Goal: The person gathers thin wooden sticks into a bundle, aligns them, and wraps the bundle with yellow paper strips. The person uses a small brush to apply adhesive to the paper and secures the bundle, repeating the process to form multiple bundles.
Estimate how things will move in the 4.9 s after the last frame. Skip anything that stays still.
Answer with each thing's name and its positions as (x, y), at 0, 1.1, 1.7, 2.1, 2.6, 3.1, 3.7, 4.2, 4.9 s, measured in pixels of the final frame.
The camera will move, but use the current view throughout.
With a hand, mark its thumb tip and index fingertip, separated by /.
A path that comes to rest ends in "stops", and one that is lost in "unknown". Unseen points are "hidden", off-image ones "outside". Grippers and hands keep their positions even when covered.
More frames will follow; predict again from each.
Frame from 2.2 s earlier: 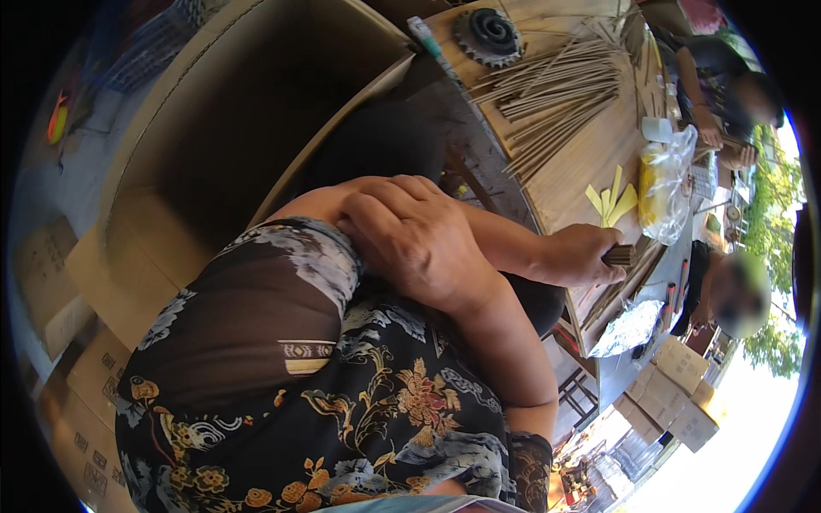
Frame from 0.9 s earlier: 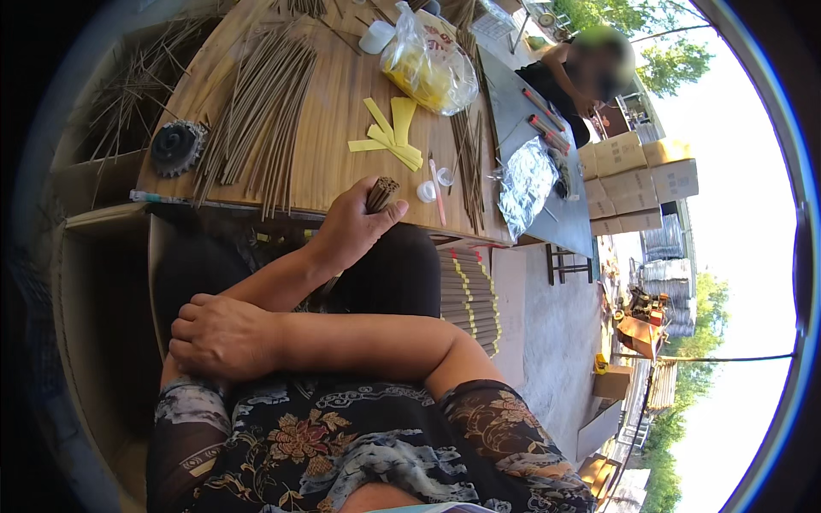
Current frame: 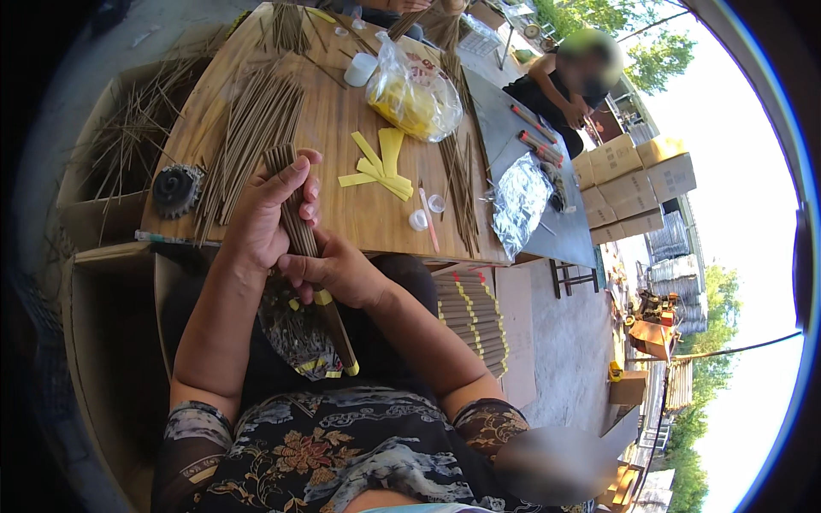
bundle of thin brown sticks: (312, 263) (297, 260) (298, 272) (302, 265) (306, 238) (282, 242) (275, 253) (312, 234) (287, 249)
left hand: (303, 159)/(314, 160) (284, 144)/(294, 146) (287, 146)/(298, 147) (289, 150)/(298, 147) (309, 163)/(291, 136) (297, 165)/(296, 149) (275, 159)/(279, 139) (331, 202)/(311, 147) (296, 172)/(294, 153)
right hand: (284, 264)/(289, 261) (269, 264)/(278, 272) (269, 262)/(274, 267) (265, 253)/(270, 253) (272, 225)/(272, 214) (256, 248)/(258, 242) (258, 261)/(261, 252) (276, 226)/(277, 211) (261, 256)/(261, 243)

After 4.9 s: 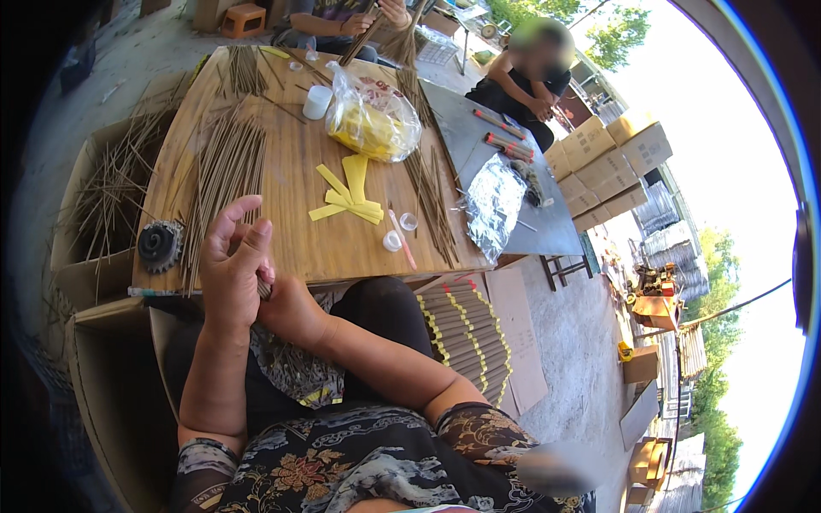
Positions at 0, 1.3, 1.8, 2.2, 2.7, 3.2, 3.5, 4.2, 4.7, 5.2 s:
bundle of thin brown sticks: (266, 290) (297, 278) (291, 281) (285, 266) (306, 264) (421, 310) (426, 351) (358, 441) (347, 481) (347, 481)
left hand: (259, 219)/(257, 200) (302, 246)/(285, 213) (319, 242)/(299, 231) (313, 236)/(309, 246) (341, 249)/(327, 251) (434, 314)/(410, 302) (415, 351)/(404, 335) (399, 400)/(392, 392) (381, 410)/(376, 420) (365, 420)/(370, 429)
right hand: (245, 298)/(243, 287) (269, 266)/(268, 260) (266, 282)/(264, 262) (273, 297)/(265, 281) (284, 306)/(271, 280) (440, 335)/(463, 267) (434, 376)/(461, 325) (403, 375)/(402, 375) (385, 401)/(374, 392) (372, 423)/(359, 406)

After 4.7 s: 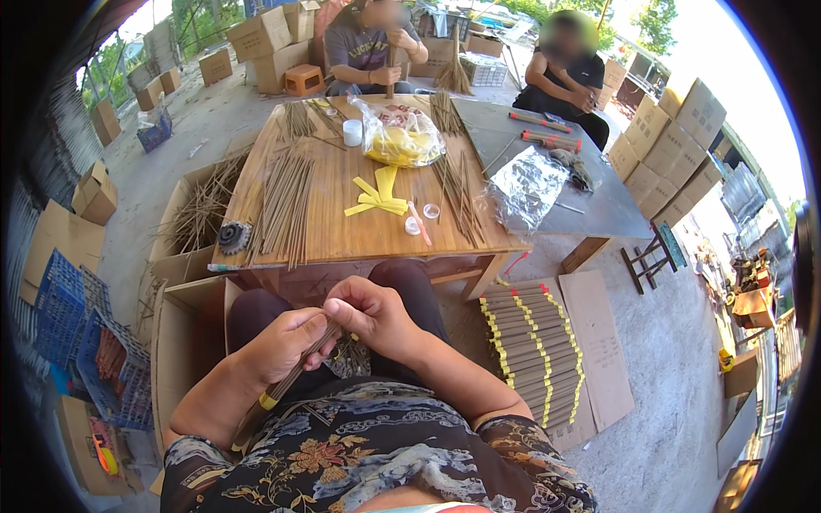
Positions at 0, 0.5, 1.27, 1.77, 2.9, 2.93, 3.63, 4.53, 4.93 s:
bundle of thin brown sticks: (289, 374) (286, 371) (225, 346) (229, 344) (279, 312) (280, 313) (290, 308) (296, 306) (304, 310)
yellow paper strip: (362, 208) (362, 208) (362, 208) (341, 235) (299, 320) (301, 321) (316, 322) (295, 299) (286, 295)
left hand: (324, 313)/(334, 336) (309, 317)/(325, 340) (238, 282)/(253, 304) (242, 285)/(256, 305) (279, 304)/(297, 312) (281, 304)/(300, 310) (279, 304)/(305, 306) (288, 302)/(307, 310) (298, 311)/(301, 288)
right hand: (329, 306)/(331, 307) (315, 322)/(314, 313) (319, 233)/(325, 229) (335, 272)/(333, 244) (291, 307)/(296, 313) (292, 308)/(298, 314) (297, 304)/(308, 314) (307, 300)/(321, 294) (313, 312)/(316, 319)

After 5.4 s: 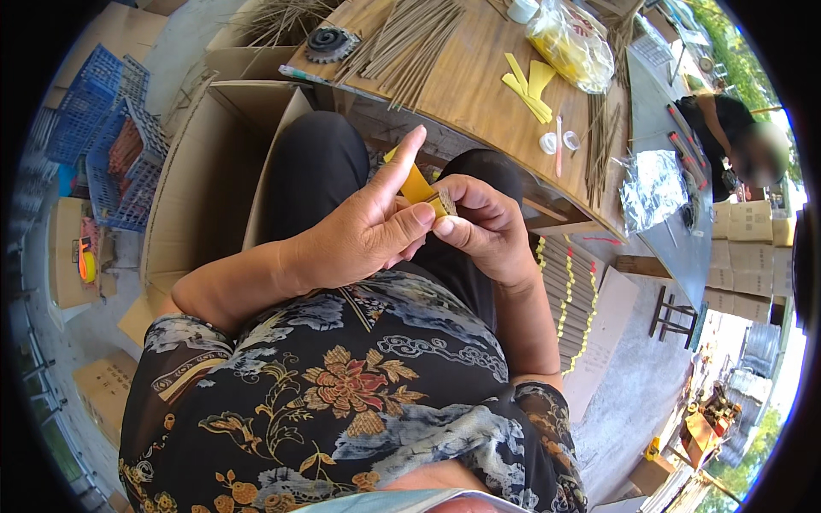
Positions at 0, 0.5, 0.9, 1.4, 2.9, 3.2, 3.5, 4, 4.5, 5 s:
bundle of thin brown sticks: (430, 213) (427, 235) (422, 246) (428, 235) (422, 214) (418, 189) (422, 193) (437, 223) (421, 255) (397, 262)
yellow paper strip: (416, 185) (421, 199) (427, 219) (422, 208) (456, 244) (432, 182) (412, 162) (426, 190) (440, 230) (442, 261)
left hand: (433, 210)/(420, 145) (440, 226)/(431, 163) (437, 233)/(436, 177) (440, 227)/(437, 177) (423, 203)/(429, 170) (419, 189)/(405, 144) (420, 192)/(396, 128) (440, 227)/(422, 156) (444, 242)/(443, 178) (438, 217)/(469, 208)
right hand: (440, 223)/(430, 203) (446, 233)/(439, 219) (448, 238)/(440, 222) (447, 230)/(440, 212) (437, 226)/(433, 185) (436, 204)/(466, 170) (431, 203)/(434, 198) (447, 240)/(438, 213) (450, 249)/(444, 233) (451, 268)/(444, 251)

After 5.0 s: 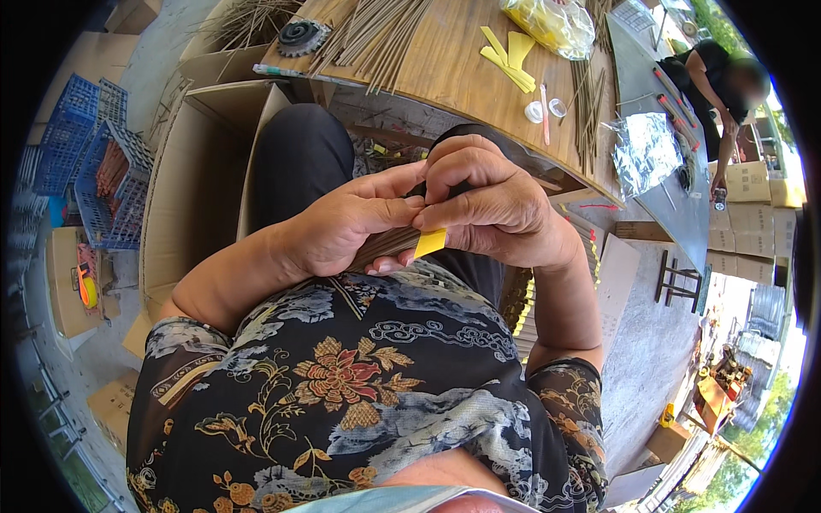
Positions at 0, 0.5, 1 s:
bundle of thin brown sticks: (385, 245) (390, 185) (403, 180)
yellow paper strip: (431, 240) (418, 196) (407, 181)
left hand: (422, 194)/(455, 183) (404, 172)/(404, 134) (394, 174)/(412, 180)
right hand: (441, 246)/(431, 229) (495, 204)/(477, 137) (408, 198)/(430, 190)

